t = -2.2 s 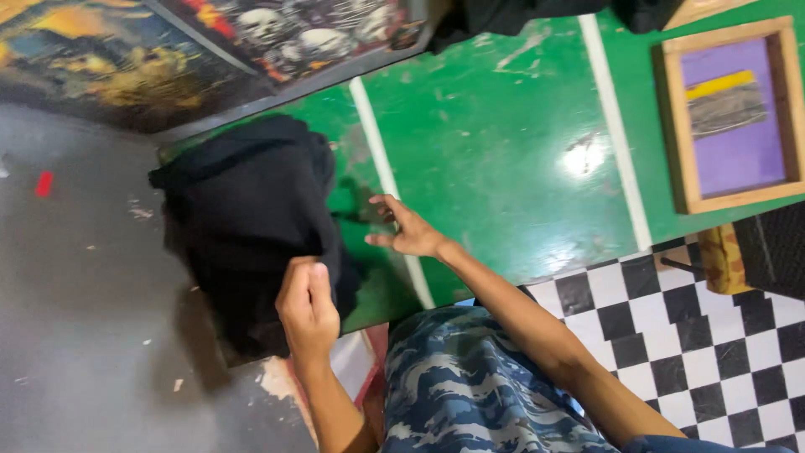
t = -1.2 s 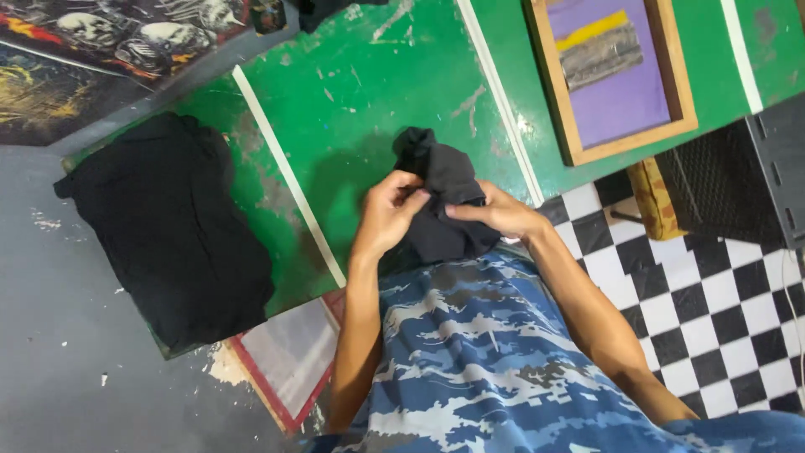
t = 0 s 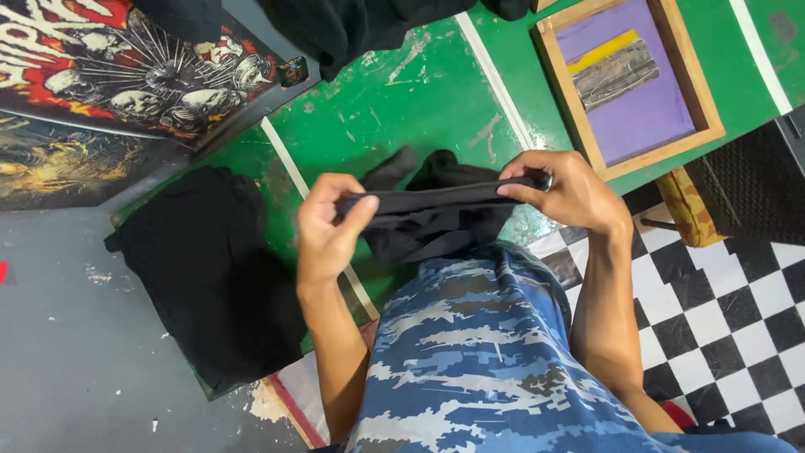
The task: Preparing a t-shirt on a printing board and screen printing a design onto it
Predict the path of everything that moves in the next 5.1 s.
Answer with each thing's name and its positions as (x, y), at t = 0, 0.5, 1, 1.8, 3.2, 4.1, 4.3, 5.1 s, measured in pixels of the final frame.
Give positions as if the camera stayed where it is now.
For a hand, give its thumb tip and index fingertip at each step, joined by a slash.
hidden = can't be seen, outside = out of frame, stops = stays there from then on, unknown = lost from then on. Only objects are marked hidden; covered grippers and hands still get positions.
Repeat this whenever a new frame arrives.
black t-shirt: (438, 214) (417, 199) (435, 228) (430, 217) (433, 220) (455, 208) (445, 208) (420, 237)
left hand: (373, 199)/(361, 189) (454, 233)/(448, 206) (397, 201)/(400, 206) (308, 123)/(325, 133) (433, 224)/(431, 225) (408, 228)/(408, 226) (423, 225)/(421, 224) (399, 294)/(401, 300)
right hand: (503, 190)/(499, 176) (465, 220)/(451, 200) (467, 236)/(484, 245) (475, 238)/(491, 251) (453, 240)/(442, 205) (509, 168)/(504, 144) (455, 219)/(445, 161) (494, 253)/(476, 242)

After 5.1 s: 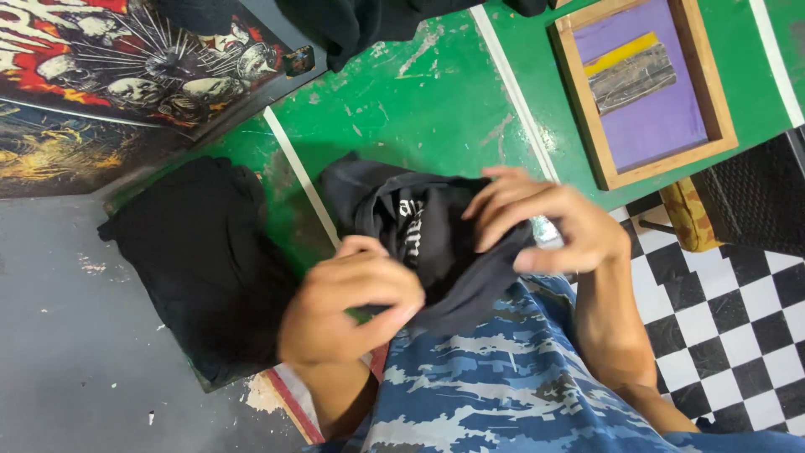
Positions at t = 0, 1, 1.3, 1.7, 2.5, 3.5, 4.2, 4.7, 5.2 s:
black t-shirt: (434, 245) (423, 212) (422, 209) (424, 216) (435, 193) (416, 206) stops
left hand: (413, 306)/(414, 310) (427, 231)/(433, 230) (422, 204)/(429, 201) (408, 188)/(420, 187) (416, 200)/(399, 162) (376, 188)/(384, 193) (360, 181)/(371, 183) (353, 183)/(370, 180) (385, 189)/(369, 143)
right hand: (509, 265)/(490, 251) (457, 247)/(441, 219) (449, 226)/(457, 227) (449, 246)/(449, 231) (465, 207)/(459, 145) (446, 209)/(449, 217) (429, 238)/(432, 220) (438, 213)/(449, 181) (410, 215)/(429, 155)

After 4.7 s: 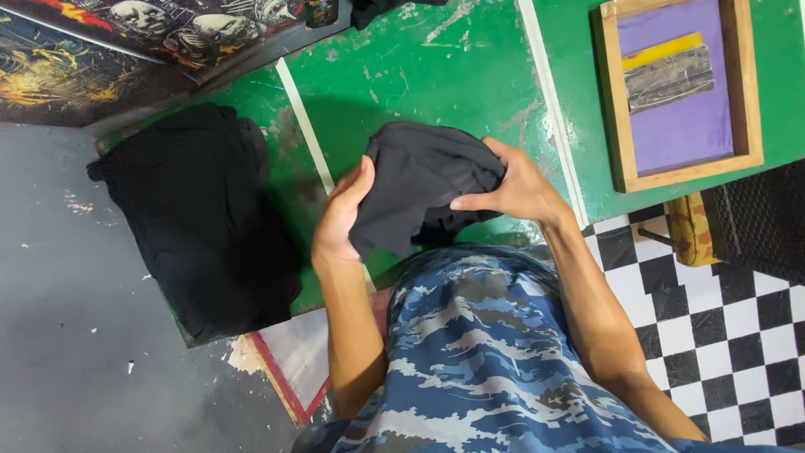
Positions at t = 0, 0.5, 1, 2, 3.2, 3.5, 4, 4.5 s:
black t-shirt: (425, 182) (426, 189) (434, 196) (429, 195) (405, 200) (413, 200) (426, 187) (439, 198)
left hand: (365, 163)/(383, 162) (401, 173)/(387, 122) (395, 203)/(398, 162) (411, 196)/(393, 154) (324, 176)/(317, 154) (349, 197)/(344, 166) (439, 209)/(444, 182) (446, 214)/(441, 162)
right hand: (451, 202)/(465, 170) (421, 202)/(449, 141) (456, 187)/(441, 172) (430, 226)/(449, 133) (449, 204)/(444, 171) (464, 173)/(459, 155) (443, 203)/(434, 194) (466, 203)/(493, 197)

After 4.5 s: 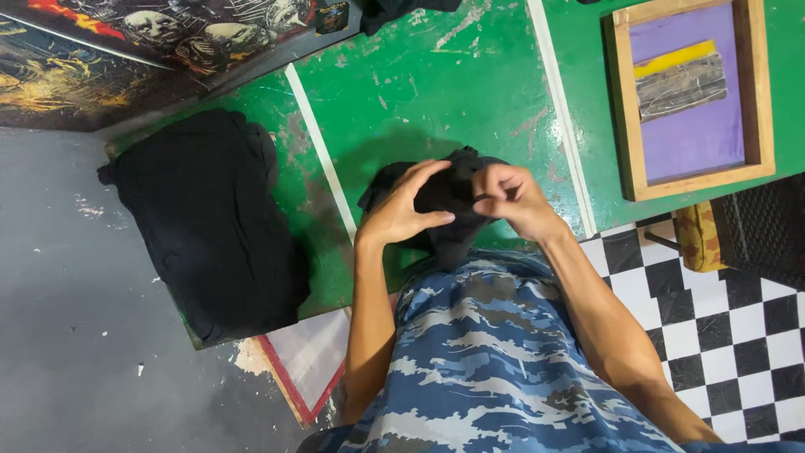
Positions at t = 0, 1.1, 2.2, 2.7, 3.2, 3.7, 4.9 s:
black t-shirt: (447, 201) (449, 180) (439, 198) (457, 180) (438, 183) (430, 188) (448, 207)
left hand: (453, 217)/(448, 165) (444, 201)/(438, 164) (442, 202)/(438, 192) (450, 186)/(448, 165) (399, 177)/(399, 168) (437, 219)/(436, 207) (425, 195)/(425, 190)
right hand: (473, 207)/(501, 202) (478, 166)/(471, 148) (468, 177)/(462, 176) (529, 147)/(507, 137) (552, 145)/(548, 151) (463, 204)/(459, 197) (480, 204)/(482, 198)

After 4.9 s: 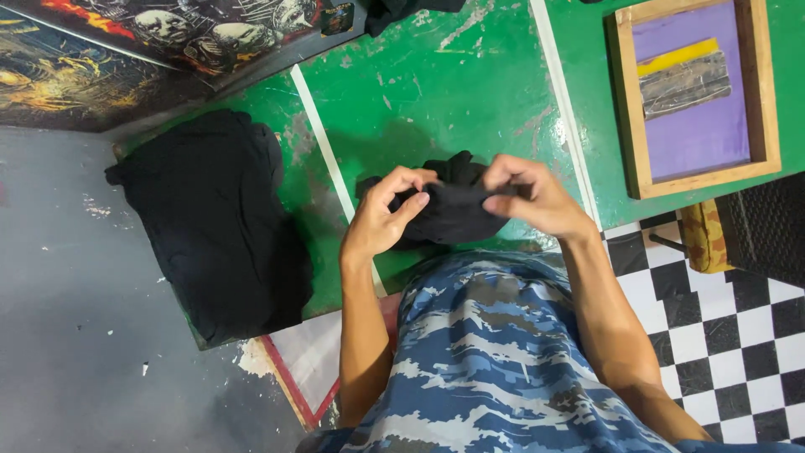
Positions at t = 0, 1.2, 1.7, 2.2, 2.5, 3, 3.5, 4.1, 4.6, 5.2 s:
black t-shirt: (450, 208) (449, 227) (472, 220) (441, 242) (425, 205) (478, 143) (472, 140) (476, 139) (478, 140) (467, 135)
left hand: (428, 195)/(428, 190) (449, 235)/(432, 221) (413, 193)/(417, 191) (404, 234)/(401, 232) (388, 106)/(393, 106) (435, 174)/(413, 125) (466, 192)/(450, 152) (423, 170)/(422, 145) (398, 169)/(407, 146) (400, 165)/(387, 155)
right hand: (483, 204)/(485, 199) (466, 230)/(483, 251) (546, 214)/(514, 182) (470, 228)/(475, 245) (467, 235)/(512, 225) (571, 80)/(529, 59) (477, 150)/(482, 138) (509, 134)/(514, 114) (526, 104)/(542, 113) (441, 158)/(436, 148)

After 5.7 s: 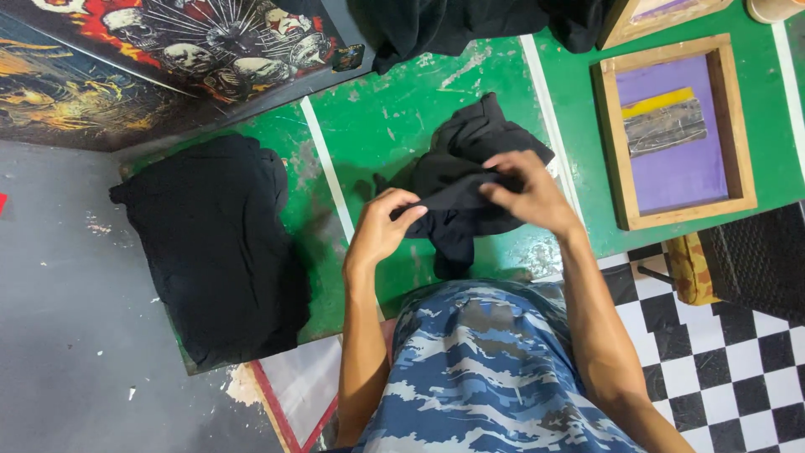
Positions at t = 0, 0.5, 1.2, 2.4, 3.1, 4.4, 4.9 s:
black t-shirt: (468, 182) (474, 180) (477, 179) (478, 182) (479, 179) (483, 175) (482, 185)
left hand: (425, 209)/(420, 201) (421, 209)/(420, 203) (421, 218)/(419, 209) (443, 217)/(437, 199) (434, 217)/(435, 213) (436, 220)/(439, 225) (430, 226)/(428, 234)
right hand: (484, 190)/(486, 162) (474, 184)/(474, 188) (468, 193)/(463, 198) (457, 194)/(469, 202) (444, 229)/(436, 192) (440, 236)/(433, 206) (502, 184)/(511, 176)

